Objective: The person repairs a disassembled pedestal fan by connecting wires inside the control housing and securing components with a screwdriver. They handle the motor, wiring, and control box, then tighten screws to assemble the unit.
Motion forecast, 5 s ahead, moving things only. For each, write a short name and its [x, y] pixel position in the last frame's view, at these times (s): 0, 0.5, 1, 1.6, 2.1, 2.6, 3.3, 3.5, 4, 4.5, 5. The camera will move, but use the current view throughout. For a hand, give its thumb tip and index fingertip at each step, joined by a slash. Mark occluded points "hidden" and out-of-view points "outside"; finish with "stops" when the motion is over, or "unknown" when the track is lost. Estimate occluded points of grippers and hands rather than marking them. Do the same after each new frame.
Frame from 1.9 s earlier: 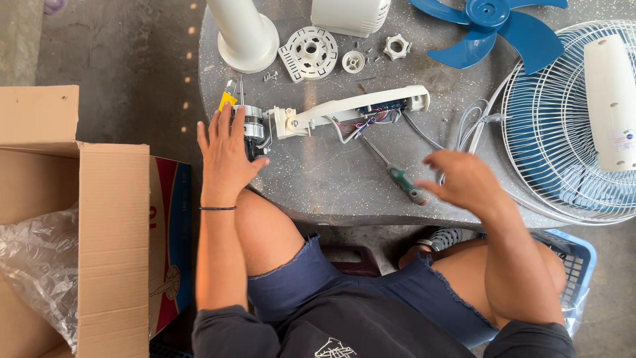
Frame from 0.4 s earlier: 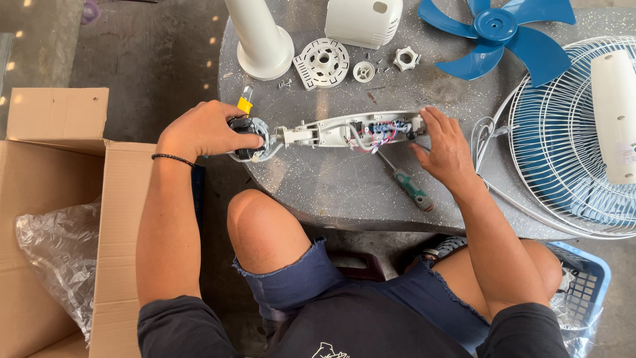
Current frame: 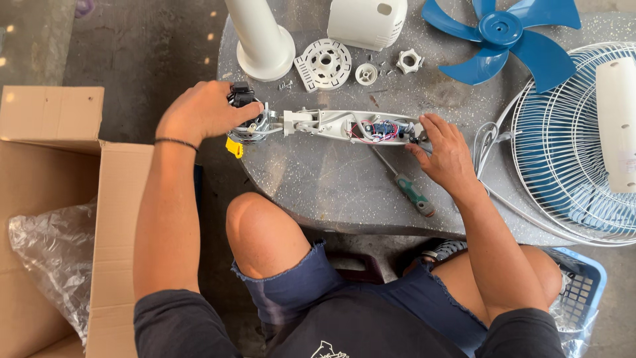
fan motor with white control housing: [333, 123] [337, 132] [335, 135] [335, 132] [333, 138] [335, 132] [329, 126] [327, 131] [327, 131] [332, 129] [332, 131]
left hand: [258, 111]/[234, 107] [270, 140]/[240, 106] [263, 148]/[236, 116] [276, 150]/[230, 97] [222, 137]/[186, 113] [209, 110]/[220, 106] [217, 117]/[215, 117] [223, 121]/[208, 117] [226, 117]/[233, 108] [227, 121]/[222, 106] [228, 125]/[226, 107]
right hand: [407, 148]/[422, 117] [394, 155]/[396, 145] [383, 156]/[381, 145] [383, 156]/[388, 127] [386, 153]/[388, 126] [385, 150]/[388, 121] [380, 149]/[384, 126] [381, 154]/[382, 128] [377, 152]/[377, 139] [380, 149]/[380, 136] [384, 145]/[381, 136]

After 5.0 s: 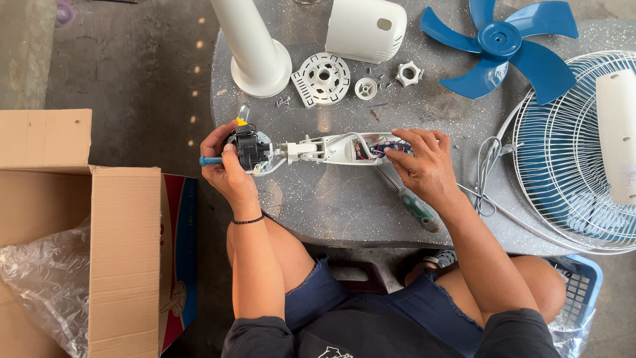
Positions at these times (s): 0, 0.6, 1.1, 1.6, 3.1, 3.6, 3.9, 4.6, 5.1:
green-handled screwdriver: [407, 199] [407, 199] [407, 199] [407, 199] [409, 193] [458, 160] [417, 143] [396, 141] [538, 120]
left hand: [229, 147]/[226, 128] [228, 146]/[225, 127] [234, 140]/[228, 123] [234, 143]/[198, 133] [357, 172]/[357, 139] [372, 179]/[354, 139] [365, 163]/[357, 140] [362, 176]/[358, 145] [363, 164]/[354, 151]
right hand: [391, 161]/[388, 153] [394, 160]/[387, 152] [368, 143]/[366, 137] [370, 145]/[372, 142] [415, 212]/[419, 193] [439, 171]/[447, 166] [397, 156]/[393, 142] [383, 156]/[384, 135] [532, 169]/[548, 139]

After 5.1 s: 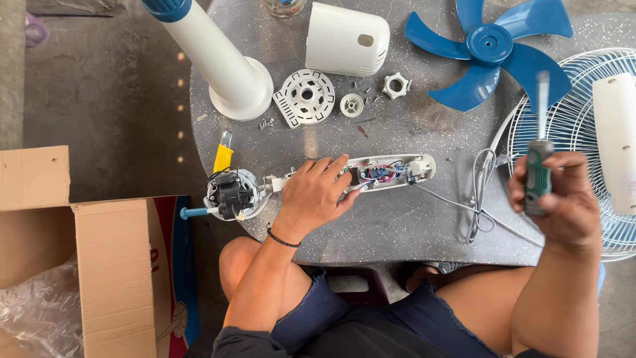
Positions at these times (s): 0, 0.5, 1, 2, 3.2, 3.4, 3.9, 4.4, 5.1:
green-handled screwdriver: [540, 154] [437, 183] [424, 218] [405, 202] [399, 208] stops
left hand: [354, 193]/[343, 180] [364, 184]/[345, 168] [364, 181]/[343, 169] [364, 185]/[342, 167] [365, 187]/[347, 168] [365, 189]/[349, 165] [358, 184]/[350, 154] [353, 187]/[340, 185] [350, 177]/[350, 177]
right hand: [533, 199]/[551, 169] [441, 212]/[427, 203] [447, 235]/[438, 234] [397, 197]/[402, 189] [372, 191]/[372, 178] [380, 181]/[382, 171] [390, 184]/[394, 175] [386, 189]/[394, 183] [386, 186]/[390, 180]

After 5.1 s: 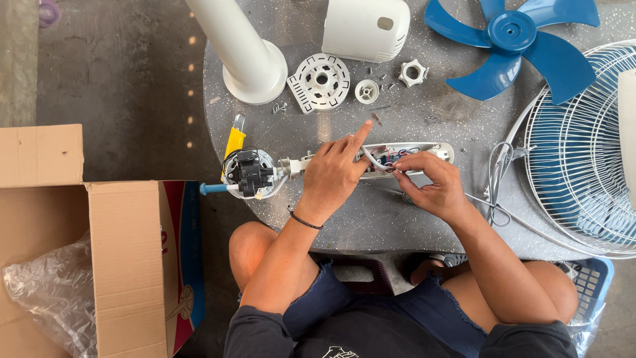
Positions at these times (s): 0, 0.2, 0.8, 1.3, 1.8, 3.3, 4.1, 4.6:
green-handled screwdriver: [407, 197] [407, 197] [407, 197] [407, 197] [418, 197] [546, 150] [460, 159] [461, 164]
left hand: [360, 163]/[361, 164] [359, 159]/[362, 158] [357, 159]/[353, 164] [359, 160]/[355, 164] [358, 160]/[352, 165] [361, 163]/[357, 161] [376, 172]/[377, 163] [371, 168]/[375, 163]
right hand: [397, 173]/[401, 167] [396, 173]/[402, 167] [457, 168]/[459, 151] [479, 189]/[480, 179] [436, 213]/[433, 195] [571, 151]/[577, 152] [511, 155]/[494, 145] [511, 163]/[499, 153]

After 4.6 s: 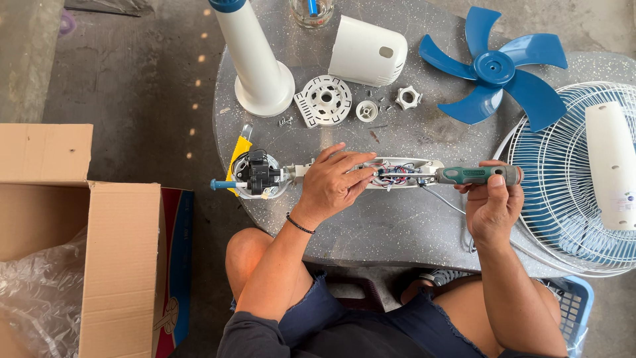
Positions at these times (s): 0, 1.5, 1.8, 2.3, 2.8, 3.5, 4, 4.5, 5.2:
fan motor with white control housing: [342, 173] [345, 170] [344, 171] [348, 164] stops
green-handled screwdriver: [453, 175] [463, 168] [439, 168] [427, 168] [467, 159] [445, 197] [417, 201] [412, 203] [421, 204]
left hand: [370, 177]/[374, 173] [356, 171]/[366, 157] [358, 171]/[363, 166] [357, 167]/[366, 153] [342, 164]/[339, 145] [361, 172]/[352, 162] [354, 167]/[350, 163] [363, 167]/[361, 161] [371, 166]/[371, 161]
right hand: [497, 177]/[486, 169] [503, 172]/[504, 163] [465, 177]/[476, 164] [446, 180]/[458, 163] [501, 170]/[505, 157] [471, 214]/[474, 203] [436, 218]/[441, 208] [434, 220]/[439, 211] [442, 223]/[447, 213]

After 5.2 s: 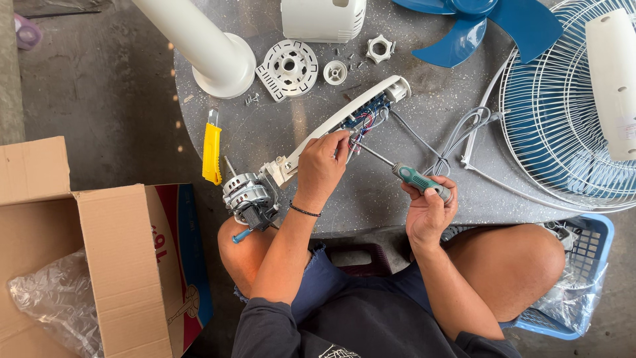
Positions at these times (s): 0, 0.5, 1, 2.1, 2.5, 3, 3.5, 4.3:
green-handled screwdriver: [404, 173] [398, 172] [392, 172] [380, 167] [376, 165] [372, 165] [368, 161] [368, 162]
left hand: [346, 140]/[345, 134] [344, 142]/[343, 130] [342, 145]/[339, 124] [310, 135]/[306, 124] [314, 136]/[314, 131] [324, 140]/[317, 133] [332, 134]/[320, 137] [330, 133]/[320, 133]
right hand: [431, 189]/[436, 178] [423, 188]/[429, 178] [414, 188]/[422, 179] [399, 184]/[406, 176] [388, 188]/[406, 173] [380, 185]/[407, 175] [383, 181]/[405, 179] [383, 185]/[401, 170]

